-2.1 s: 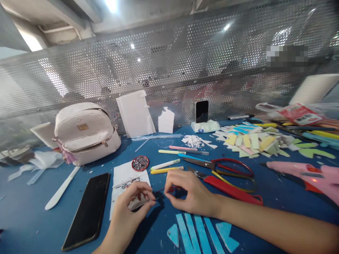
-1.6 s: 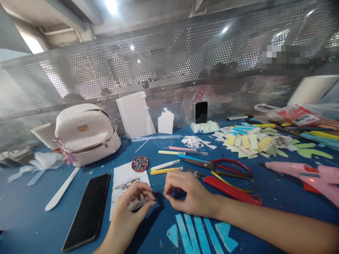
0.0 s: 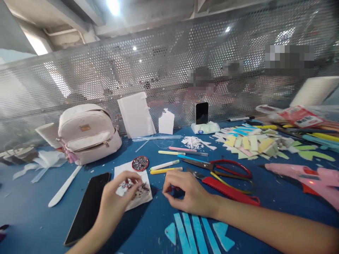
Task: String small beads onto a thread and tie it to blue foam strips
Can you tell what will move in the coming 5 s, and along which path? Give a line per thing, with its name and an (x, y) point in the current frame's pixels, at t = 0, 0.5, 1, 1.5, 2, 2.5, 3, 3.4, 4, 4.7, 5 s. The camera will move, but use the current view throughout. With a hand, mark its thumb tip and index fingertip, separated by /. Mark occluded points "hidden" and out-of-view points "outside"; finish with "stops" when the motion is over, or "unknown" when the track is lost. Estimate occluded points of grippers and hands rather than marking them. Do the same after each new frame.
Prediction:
left hand: (139, 181)/(139, 183) (130, 173)/(128, 180) (126, 168)/(131, 167) (133, 158)/(138, 160) (131, 161)/(140, 158) (134, 160)/(138, 162) (134, 160)/(139, 163) (135, 160)/(139, 163) (133, 161)/(137, 162) (133, 158)/(132, 165) (145, 180)/(143, 190)

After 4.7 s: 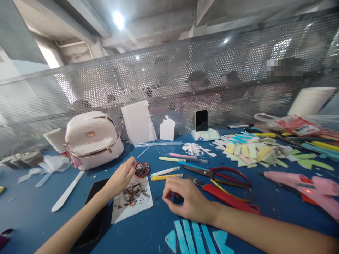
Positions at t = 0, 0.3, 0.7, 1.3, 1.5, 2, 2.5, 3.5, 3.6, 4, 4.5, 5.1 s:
thin thread with small beads: (159, 197) (159, 198) (158, 197) (157, 196) (158, 196) (157, 196) (158, 197) (159, 191) (159, 191) (159, 191) (159, 192) (156, 188)
left hand: (135, 164)/(133, 170) (146, 186)/(144, 196) (154, 212)/(155, 217) (154, 215)/(156, 219) (154, 216)/(156, 219) (155, 216)/(158, 220) (157, 212)/(159, 221) (164, 230)/(157, 246) (164, 230)/(157, 247) (163, 225)/(158, 242) (166, 234)/(160, 250) (159, 227)/(155, 243)
right hand: (167, 197)/(168, 201) (168, 197)/(168, 200) (167, 199)/(168, 203) (167, 205)/(167, 210) (167, 205)/(167, 211) (167, 205)/(167, 211) (165, 208)/(165, 213) (166, 220)/(167, 222) (167, 219)/(167, 222) (167, 219)/(166, 220) (169, 224)/(167, 226) (164, 218)/(165, 217)

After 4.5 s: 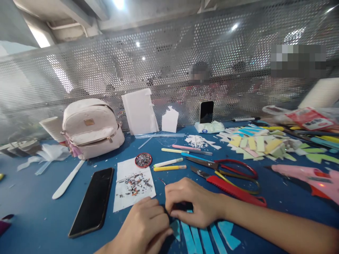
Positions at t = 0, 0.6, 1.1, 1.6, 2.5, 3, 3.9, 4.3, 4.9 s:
left hand: (172, 225)/(165, 239) (163, 217)/(160, 232) (160, 210)/(157, 224) (140, 158)/(143, 159) (139, 155)/(142, 158) (142, 158)/(145, 161) (143, 157)/(147, 158) (142, 155)/(145, 156) (139, 156)/(142, 157)
right hand: (174, 215)/(172, 217) (169, 209)/(170, 208) (171, 203)/(172, 205) (170, 195)/(171, 197) stops

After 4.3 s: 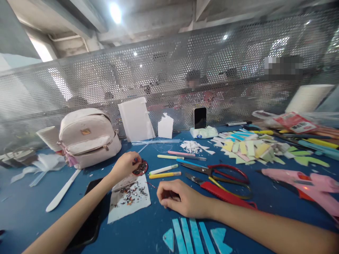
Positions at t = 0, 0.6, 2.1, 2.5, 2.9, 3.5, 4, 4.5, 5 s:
left hand: (138, 162)/(141, 164) (135, 163)/(138, 164) (142, 161)/(140, 161) (139, 163)/(140, 164) (137, 162)/(141, 157) (136, 164)/(139, 160) (139, 168)/(142, 166) (151, 212)/(151, 200) (151, 213)/(152, 200)

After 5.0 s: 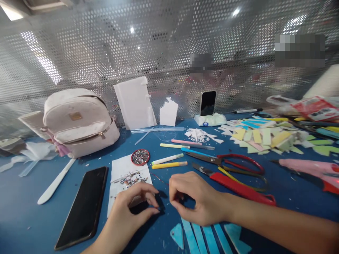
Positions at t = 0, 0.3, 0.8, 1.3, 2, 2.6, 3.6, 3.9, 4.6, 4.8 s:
left hand: (157, 207)/(157, 194) (157, 207)/(157, 194) (157, 208)/(158, 195) (157, 204)/(161, 196) (159, 200)/(162, 205) (160, 205)/(159, 201) (136, 160)/(139, 162) (137, 155)/(140, 159) stops
right hand: (175, 200)/(177, 204) (175, 201)/(176, 205) (175, 200)/(175, 203) (175, 203)/(174, 207) (173, 201)/(171, 204) (169, 210)/(169, 212) (170, 196)/(169, 199) stops

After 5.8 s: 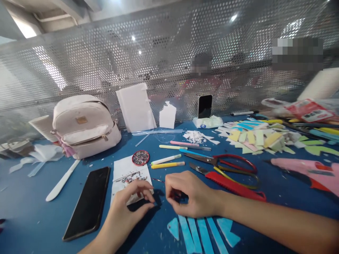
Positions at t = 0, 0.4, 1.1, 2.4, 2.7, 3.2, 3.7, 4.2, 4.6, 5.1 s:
left hand: (150, 201)/(151, 191) (152, 203)/(152, 191) (151, 203)/(153, 191) (130, 151)/(136, 150) (123, 159)/(135, 162) (126, 161)/(139, 165) (137, 156)/(140, 158) (137, 155)/(141, 160) (137, 154)/(140, 157) (134, 153)/(137, 154)

